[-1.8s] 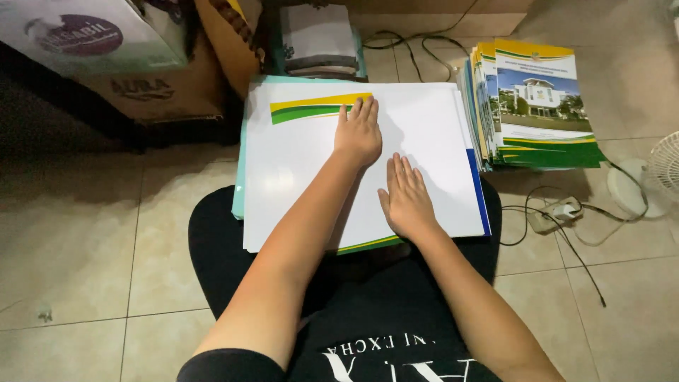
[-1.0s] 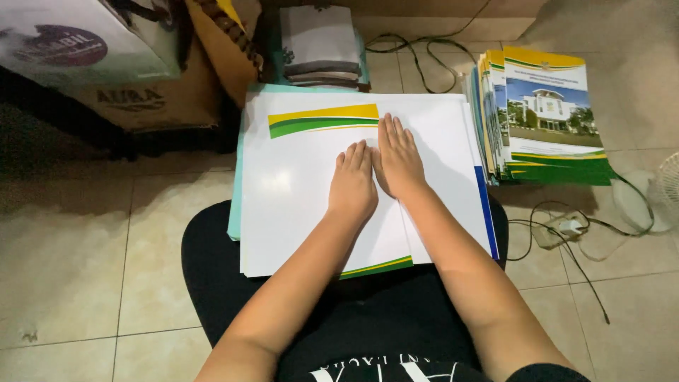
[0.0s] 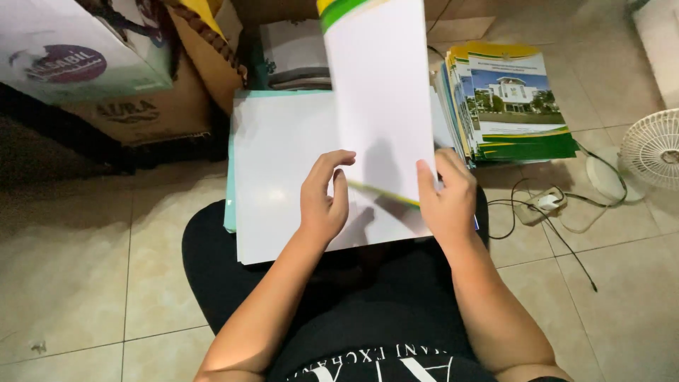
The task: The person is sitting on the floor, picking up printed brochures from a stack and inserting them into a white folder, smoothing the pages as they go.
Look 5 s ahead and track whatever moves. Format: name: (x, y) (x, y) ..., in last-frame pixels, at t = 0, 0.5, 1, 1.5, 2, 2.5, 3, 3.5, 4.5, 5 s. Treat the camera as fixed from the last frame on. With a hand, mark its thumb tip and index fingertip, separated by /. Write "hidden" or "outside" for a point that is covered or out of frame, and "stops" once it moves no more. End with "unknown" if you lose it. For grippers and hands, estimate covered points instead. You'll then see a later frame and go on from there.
white folder with yellow-green trim and building photo: (382, 95) (344, 170) (442, 124) (522, 90) (507, 97) (502, 102) (509, 101) stops
white folder with yellow-green trim and building photo: (337, 175) (337, 175) (337, 175) (337, 175) (337, 175) (337, 175) (347, 179) (351, 170) (282, 184) (307, 180)
left hand: (336, 172)/(357, 153) (343, 197)/(340, 201) (412, 159)/(409, 143) (381, 163)/(388, 158) (386, 154)/(394, 149) (386, 156)/(392, 151) (393, 169)/(398, 167) (396, 168)/(397, 172) (238, 201)/(227, 180) (281, 198)/(271, 185)
right hand: (420, 161)/(420, 173) (396, 224)/(395, 209) (470, 199)/(464, 207) (511, 129)/(514, 135) (572, 84)/(587, 83) (530, 79)/(536, 84) (457, 193)/(466, 175) (450, 199)/(448, 182) (412, 223)/(417, 207) (379, 218)/(382, 191)

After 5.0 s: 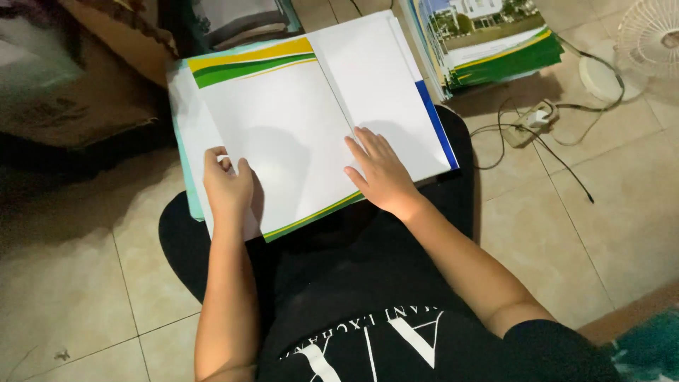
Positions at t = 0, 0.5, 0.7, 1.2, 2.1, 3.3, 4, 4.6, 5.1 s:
white folder with yellow-green trim and building photo: (278, 140) (286, 133) (286, 141) (294, 144) (296, 141) (297, 142) (286, 141) (291, 138) (299, 148)
left hand: (242, 163)/(228, 152) (320, 94)/(311, 69) (312, 100)/(307, 76) (304, 104)/(299, 78) (304, 104)/(299, 75) (305, 103)/(298, 74) (314, 82)/(307, 56) (304, 87)/(294, 60) (299, 92)/(290, 65)
right hand: (346, 167)/(346, 138) (345, 167)/(345, 136) (343, 153)/(337, 126) (341, 148)/(337, 123) (332, 140)/(326, 116) (312, 88)/(309, 62) (340, 152)/(339, 123) (328, 126)/(329, 97) (303, 78)/(300, 50)

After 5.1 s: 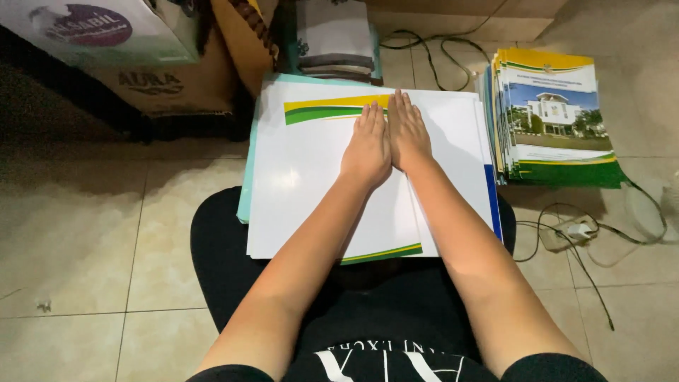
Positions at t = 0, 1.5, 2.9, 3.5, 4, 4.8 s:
left hand: (382, 134)/(379, 108) (391, 123)/(386, 101) (380, 122)/(376, 101) (388, 121)/(389, 101) stops
right hand: (388, 123)/(392, 98) (399, 225)/(408, 196) (385, 116)/(391, 91) (396, 217)/(406, 189) (392, 129)/(395, 100) (389, 126)/(387, 99)

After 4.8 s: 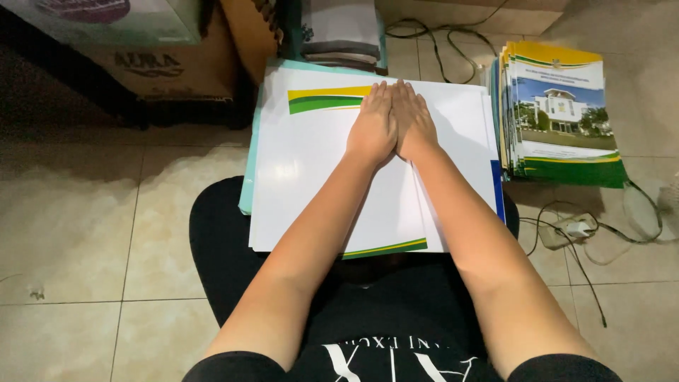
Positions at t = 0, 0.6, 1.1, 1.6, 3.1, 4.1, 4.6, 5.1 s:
right hand: (395, 115)/(393, 87) (403, 131)/(402, 99) (401, 131)/(401, 91) (399, 149)/(404, 120) (391, 118)/(398, 94) (395, 126)/(402, 101) stops

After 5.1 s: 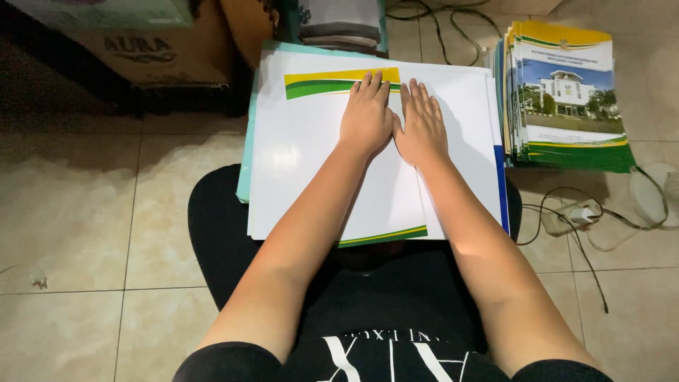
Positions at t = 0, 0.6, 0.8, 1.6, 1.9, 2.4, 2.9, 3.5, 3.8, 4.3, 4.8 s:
left hand: (382, 108)/(386, 83) (382, 106)/(387, 83) (383, 106)/(387, 83) (408, 142)/(410, 114) (405, 89)/(404, 66) (391, 111)/(395, 84) (388, 115)/(391, 87) (393, 113)/(392, 87) (406, 91)/(401, 66) (401, 131)/(403, 101) (396, 130)/(402, 98)
right hand: (394, 114)/(404, 87) (394, 126)/(404, 97) (394, 124)/(404, 97) (399, 186)/(412, 156) (403, 192)/(416, 165) (402, 134)/(407, 103) (404, 190)/(416, 159) (402, 135)/(406, 106) (410, 214)/(419, 183) (403, 132)/(409, 104) (411, 178)/(425, 168)

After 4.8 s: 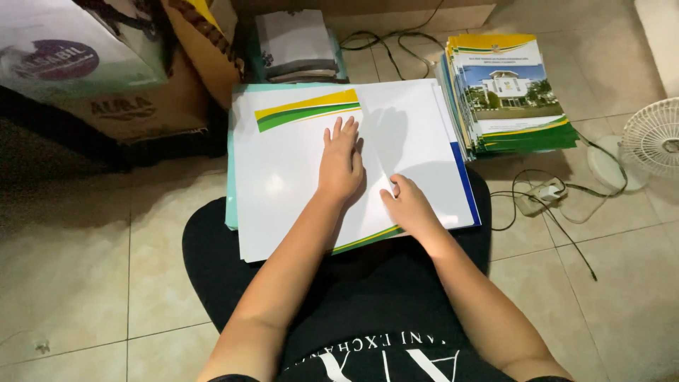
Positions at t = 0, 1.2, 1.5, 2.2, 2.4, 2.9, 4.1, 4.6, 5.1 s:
white folder with yellow-green trim and building photo: (329, 172) (433, 144) (549, 68) (507, 89) stops
white folder with yellow-green trim: hidden (345, 165) (345, 165) (345, 165) (347, 163) (349, 169) (308, 172) (329, 177) (324, 177)
left hand: (355, 150)/(355, 121) (393, 168)/(392, 155) (378, 156)/(383, 158) (375, 153)/(383, 158) (375, 158)/(383, 160) (380, 168)/(381, 169) (261, 193)/(255, 181) (290, 201)/(278, 191) (356, 139)/(351, 118)
right hand: (379, 191)/(392, 180) (470, 211)/(467, 209) (539, 136)/(545, 140) (511, 151)/(509, 149) (460, 192)/(468, 183) (422, 211)/(416, 183) (415, 178)/(407, 172) (393, 195)/(386, 175) (393, 196)/(381, 174)

